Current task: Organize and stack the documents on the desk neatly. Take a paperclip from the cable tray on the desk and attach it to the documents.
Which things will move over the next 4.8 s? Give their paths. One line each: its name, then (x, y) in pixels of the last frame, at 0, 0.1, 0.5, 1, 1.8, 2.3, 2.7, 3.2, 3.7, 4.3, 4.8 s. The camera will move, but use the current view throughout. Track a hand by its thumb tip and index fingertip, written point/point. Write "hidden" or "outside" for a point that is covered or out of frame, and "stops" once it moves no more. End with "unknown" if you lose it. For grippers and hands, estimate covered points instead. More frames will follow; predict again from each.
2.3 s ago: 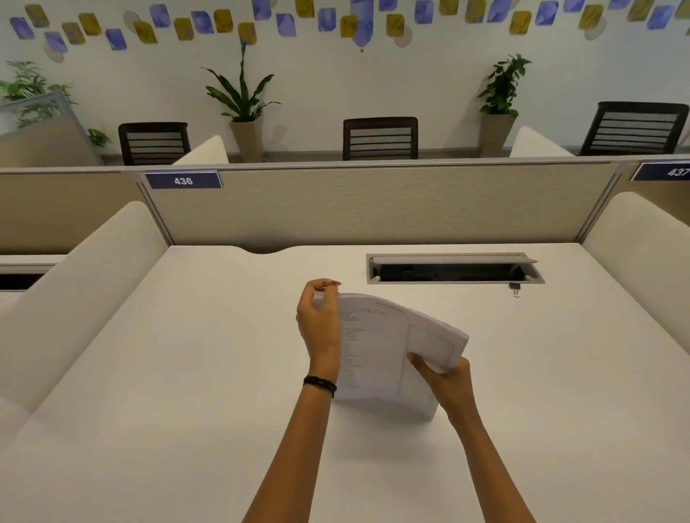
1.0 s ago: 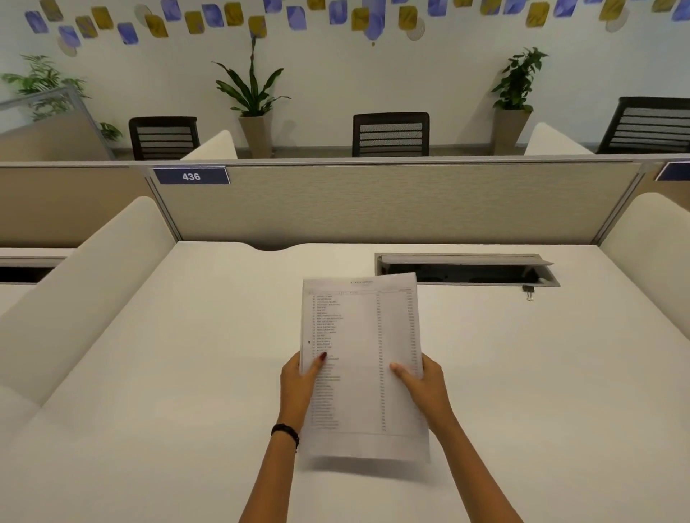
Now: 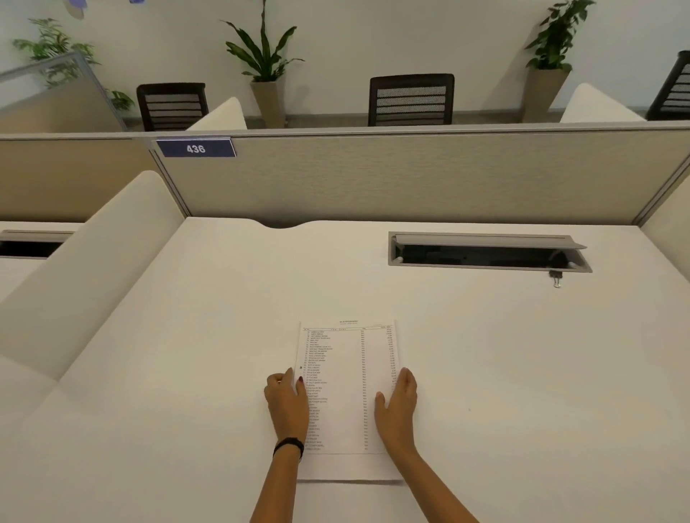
black binder clip: (555, 276) (555, 276) (555, 276) (555, 276) (555, 276) (554, 283) (531, 337) (483, 334) (455, 334) (456, 338) (458, 342)
left hand: (301, 383)/(294, 374) (301, 382)/(295, 373) (321, 370)/(310, 352) (437, 350)/(437, 327) (446, 314)/(440, 295) (445, 317)/(440, 298) (460, 349)/(464, 339) (482, 362)/(487, 361) (465, 357)/(467, 352) (436, 339)/(449, 337) (429, 341)/(438, 335)
right hand: (381, 393)/(405, 370) (378, 394)/(402, 371) (408, 383)/(420, 356) (499, 361)/(501, 338) (544, 285)/(554, 273) (540, 277)/(548, 276) (528, 337)/(522, 326) (481, 335)/(479, 322) (463, 330)/(454, 319) (455, 342)/(456, 329) (456, 348)/(458, 335)

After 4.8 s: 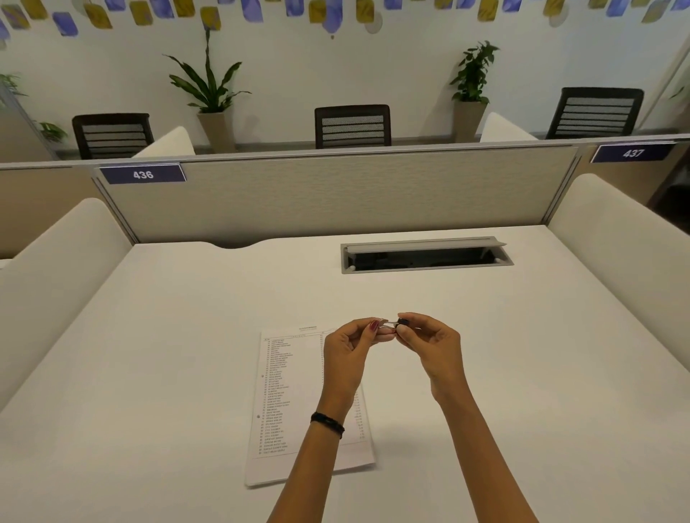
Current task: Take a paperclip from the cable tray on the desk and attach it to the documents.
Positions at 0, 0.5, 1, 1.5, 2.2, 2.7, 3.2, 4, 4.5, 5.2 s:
black binder clip: (400, 324) (388, 330) (387, 329) (376, 329) (352, 327) (341, 334) (316, 333) (290, 342) stops
left hand: (374, 324)/(382, 319) (366, 327)/(367, 319) (371, 330)/(370, 311) (380, 336)/(379, 316) (354, 329)/(359, 320) (341, 331)/(341, 315) (306, 325)/(312, 321) (272, 336)/(259, 341) (273, 331)/(261, 337) (266, 330)/(264, 330)
right hand: (398, 328)/(398, 316) (386, 333)/(387, 320) (384, 332)/(389, 318) (377, 335)/(376, 322) (363, 340)/(356, 324) (345, 340)/(344, 328) (320, 336)/(321, 328) (294, 341)/(295, 335) stops

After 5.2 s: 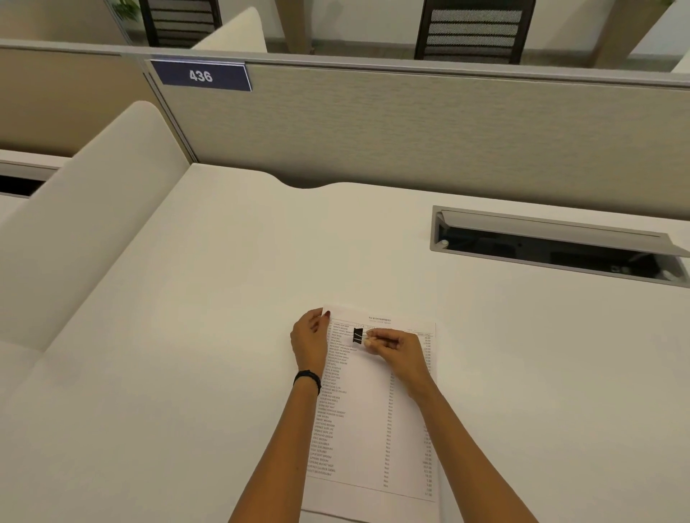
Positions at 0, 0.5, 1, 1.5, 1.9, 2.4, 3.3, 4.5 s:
stack of printed documents: (374, 408) (375, 407) (376, 408) (376, 411) (374, 414) (378, 424) (384, 449) (374, 290)
black binder clip: (358, 335) (347, 305) (345, 304) (345, 311) (343, 313) (343, 313) (328, 331) (331, 202)
left hand: (327, 313)/(325, 311) (327, 312)/(327, 308) (330, 312)/(332, 309) (333, 316)/(334, 312) (327, 323)/(329, 315) (325, 375)/(330, 361) (332, 440)/(316, 409) (314, 324)/(311, 309)
right hand: (365, 344)/(367, 333) (354, 308)/(357, 299) (350, 301)/(351, 295) (350, 314)/(349, 302) (369, 301)/(364, 296) (460, 380)/(458, 360) (445, 427)/(452, 395) (423, 304)/(429, 290)

